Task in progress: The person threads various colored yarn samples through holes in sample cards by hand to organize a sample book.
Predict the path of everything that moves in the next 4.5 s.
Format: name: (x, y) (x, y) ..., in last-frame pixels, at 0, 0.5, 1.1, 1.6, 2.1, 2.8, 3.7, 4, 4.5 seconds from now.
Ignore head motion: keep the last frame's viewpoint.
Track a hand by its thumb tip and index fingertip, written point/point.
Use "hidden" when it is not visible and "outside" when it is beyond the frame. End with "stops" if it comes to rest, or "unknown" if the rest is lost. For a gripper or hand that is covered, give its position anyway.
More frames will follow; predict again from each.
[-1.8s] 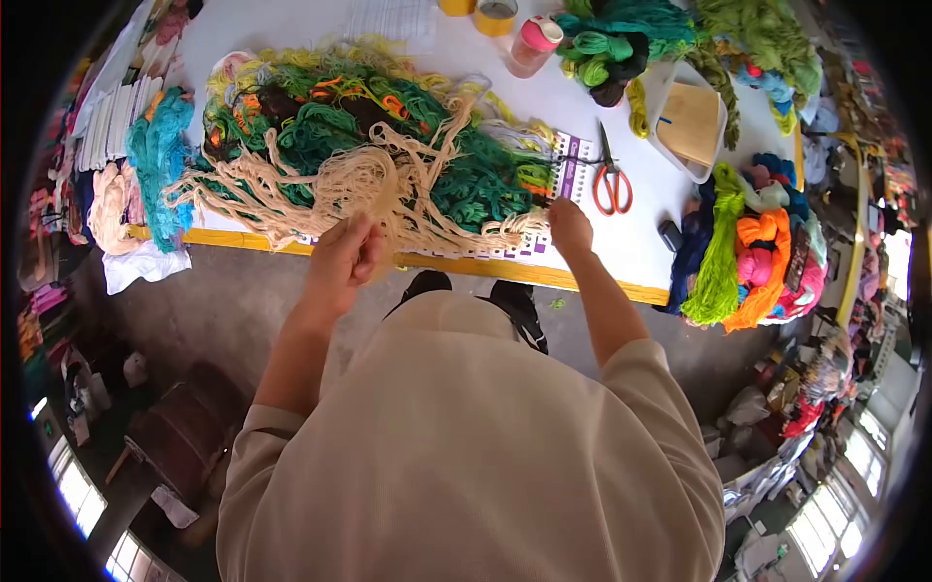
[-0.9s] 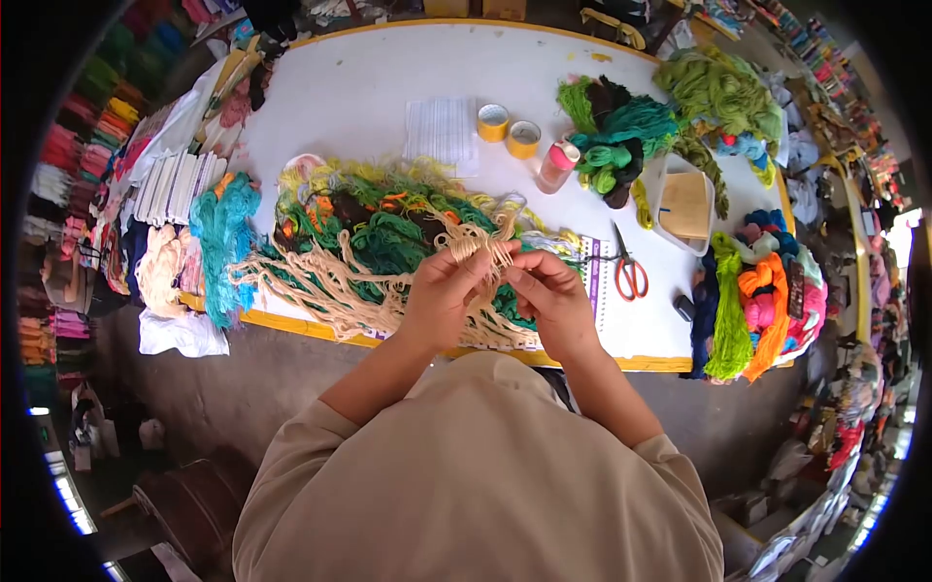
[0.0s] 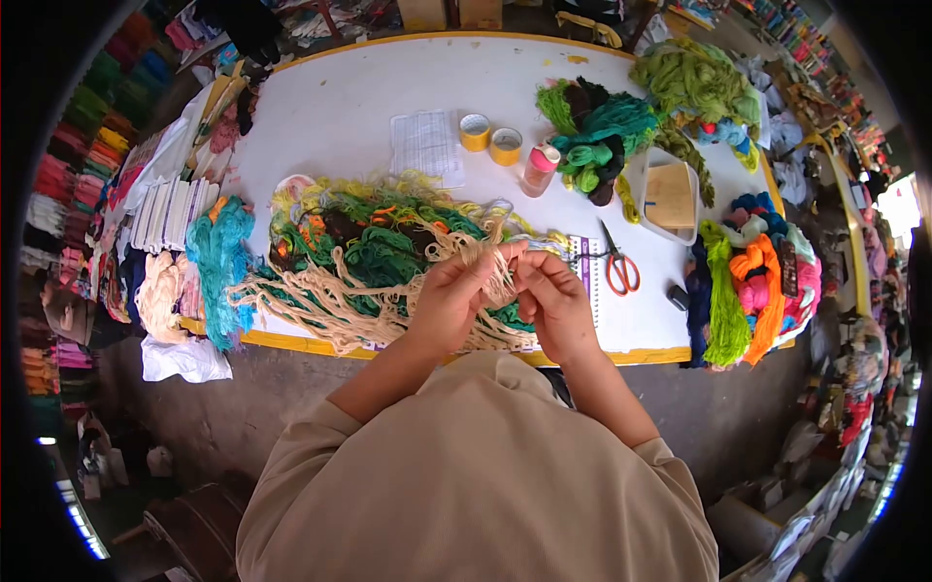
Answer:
beige yarn bundle: (484, 258) (480, 255) (475, 254) (478, 256) (424, 261) (469, 272) stops
thin beige yarn strands: hidden hidden hidden (525, 269) (646, 318) (665, 342) (628, 337) stops
left hand: (487, 257)/(518, 249) (498, 260)/(516, 253) (483, 257)/(507, 254) (493, 268)/(515, 265) (329, 213)/(336, 214) (431, 276)/(436, 255) (578, 322)/(579, 326) stops
right hand: (528, 265)/(523, 266) (517, 269)/(517, 270) (531, 268)/(529, 269) (522, 280)/(518, 278) (715, 325)/(705, 318) (668, 320)/(663, 330) (589, 316)/(587, 314) stops

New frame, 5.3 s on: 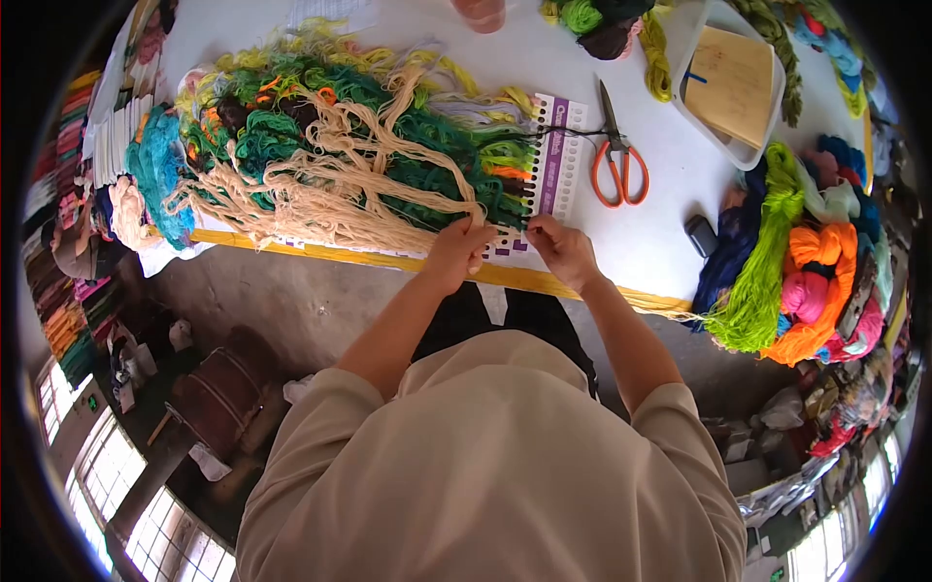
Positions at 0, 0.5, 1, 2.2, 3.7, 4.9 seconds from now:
beige yarn bundle: (387, 144) (387, 144) (387, 144) (433, 174) (447, 255) outside
thin beige yarn strands: (582, 288) (527, 253) (440, 237) (376, 227) hidden hidden
orange-handled scissors: (616, 153) (616, 153) (616, 153) (616, 153) (616, 153) (666, 180)
left hand: (490, 233)/(488, 237) (520, 256)/(531, 255) (358, 230)/(369, 222) (467, 244)/(454, 246) (383, 477)/(423, 471) (567, 200)/(581, 170)
right hand: (532, 235)/(535, 228) (527, 245)/(528, 227) (519, 248)/(535, 235) (534, 233)/(534, 231) (523, 319)/(520, 316) (660, 217)/(660, 190)

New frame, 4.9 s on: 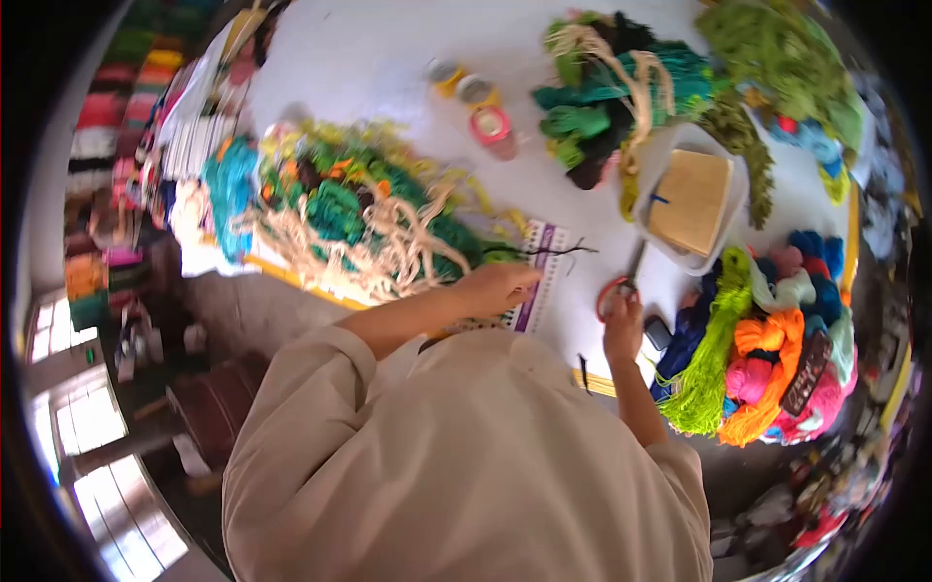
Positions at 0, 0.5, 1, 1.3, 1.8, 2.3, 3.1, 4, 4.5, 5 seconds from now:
perforated sample cards threaded with yarn: (400, 233) (400, 233) (380, 242) (384, 241) (382, 250) (375, 245) (385, 237) (397, 237) (391, 240) (414, 259)
left hand: (527, 295)/(541, 276) (325, 300)/(325, 276) (320, 282)/(328, 262) (338, 275)/(343, 246) (325, 306)/(333, 282) (302, 302)/(313, 294) (290, 235)/(294, 209) (289, 252)/(284, 220) (305, 236)/(308, 200) (338, 280)/(346, 248)
right hand: (616, 315)/(618, 294) (468, 308)/(455, 269) (428, 316)/(439, 284) (403, 296)/(407, 268) (405, 349)/(403, 311) (405, 355)/(396, 336) (391, 253)/(392, 220) (308, 263)/(307, 234) (314, 258)/(312, 227) (361, 286)/(376, 257)

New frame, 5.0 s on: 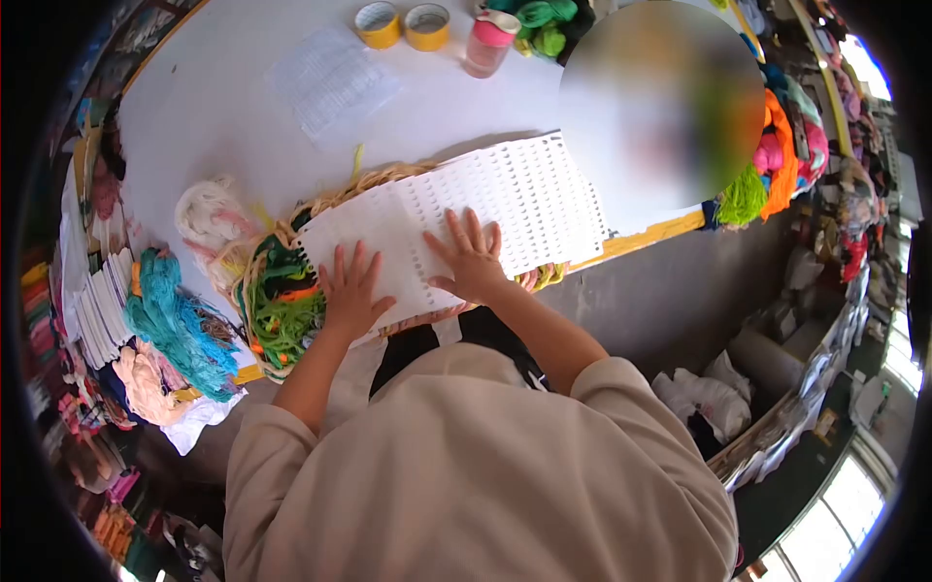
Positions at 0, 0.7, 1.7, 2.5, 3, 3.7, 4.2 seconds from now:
perforated sample cards threaded with yarn: (437, 233) (505, 222) (464, 231) (424, 247) (392, 261) (335, 278) (330, 276)
left hand: (390, 300)/(378, 255) (559, 146)/(556, 137) (514, 274)/(524, 235) (381, 314)/(366, 284) (294, 340)/(280, 321) (261, 303)/(270, 299) (260, 303)/(230, 282)
right hand: (432, 282)/(428, 236) (599, 250)/(592, 247) (597, 211)/(606, 215) (510, 241)/(511, 230) (428, 254)/(425, 216) (317, 309)/(297, 276) (316, 287)/(321, 239)

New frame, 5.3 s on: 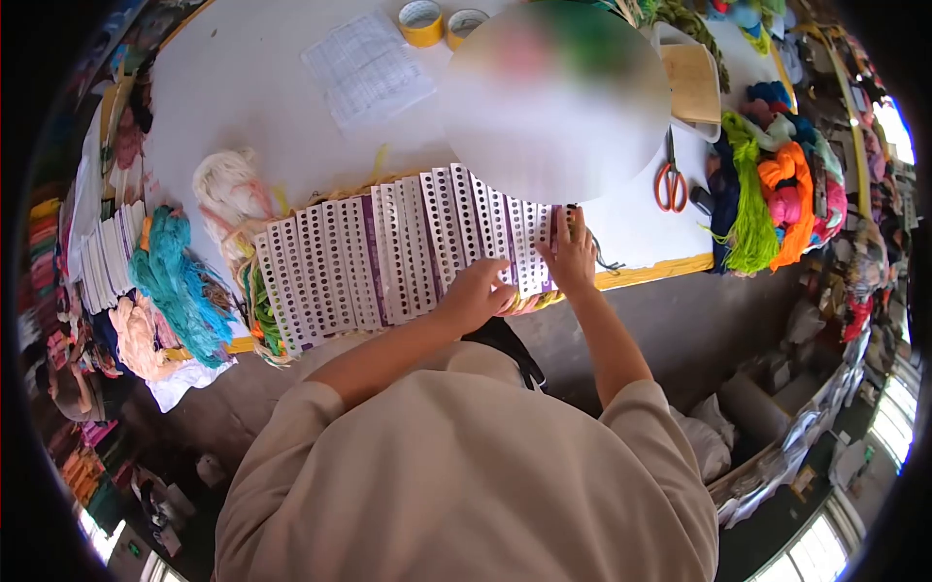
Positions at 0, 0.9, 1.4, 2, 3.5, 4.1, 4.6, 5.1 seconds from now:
perforated sample cards threaded with yarn: (415, 255) (408, 244) (426, 236) hidden (420, 243) (431, 226) stops
teal yarn skein: hidden hidden hidden (158, 246) (158, 246) (143, 252) (135, 324) (211, 393)
left hand: (509, 290)/(505, 262) (400, 278)/(392, 233) (406, 272)/(396, 232) unknown
right hand: (540, 245)/(564, 210) (465, 251)/(461, 206) (466, 250)/(469, 204) unknown

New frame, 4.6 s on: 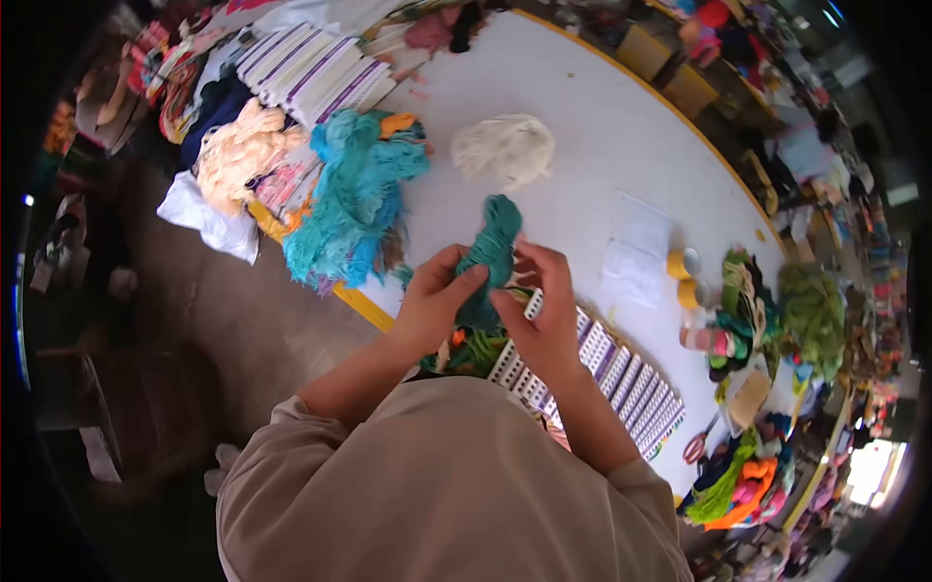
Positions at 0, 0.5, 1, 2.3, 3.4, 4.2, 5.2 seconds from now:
teal yarn skein: (491, 255) (602, 426) (623, 460) (450, 281) (568, 396) (582, 432) (592, 435)
left hand: (478, 267)/(486, 261) (603, 454)/(613, 435) (638, 478)/(644, 476) unknown
right hand: (499, 293)/(522, 250) (623, 444)/(635, 435) (652, 475)/(663, 476) (591, 395)/(613, 366) (635, 434)/(624, 423) (626, 457)/(626, 452) (634, 473)/(634, 468)

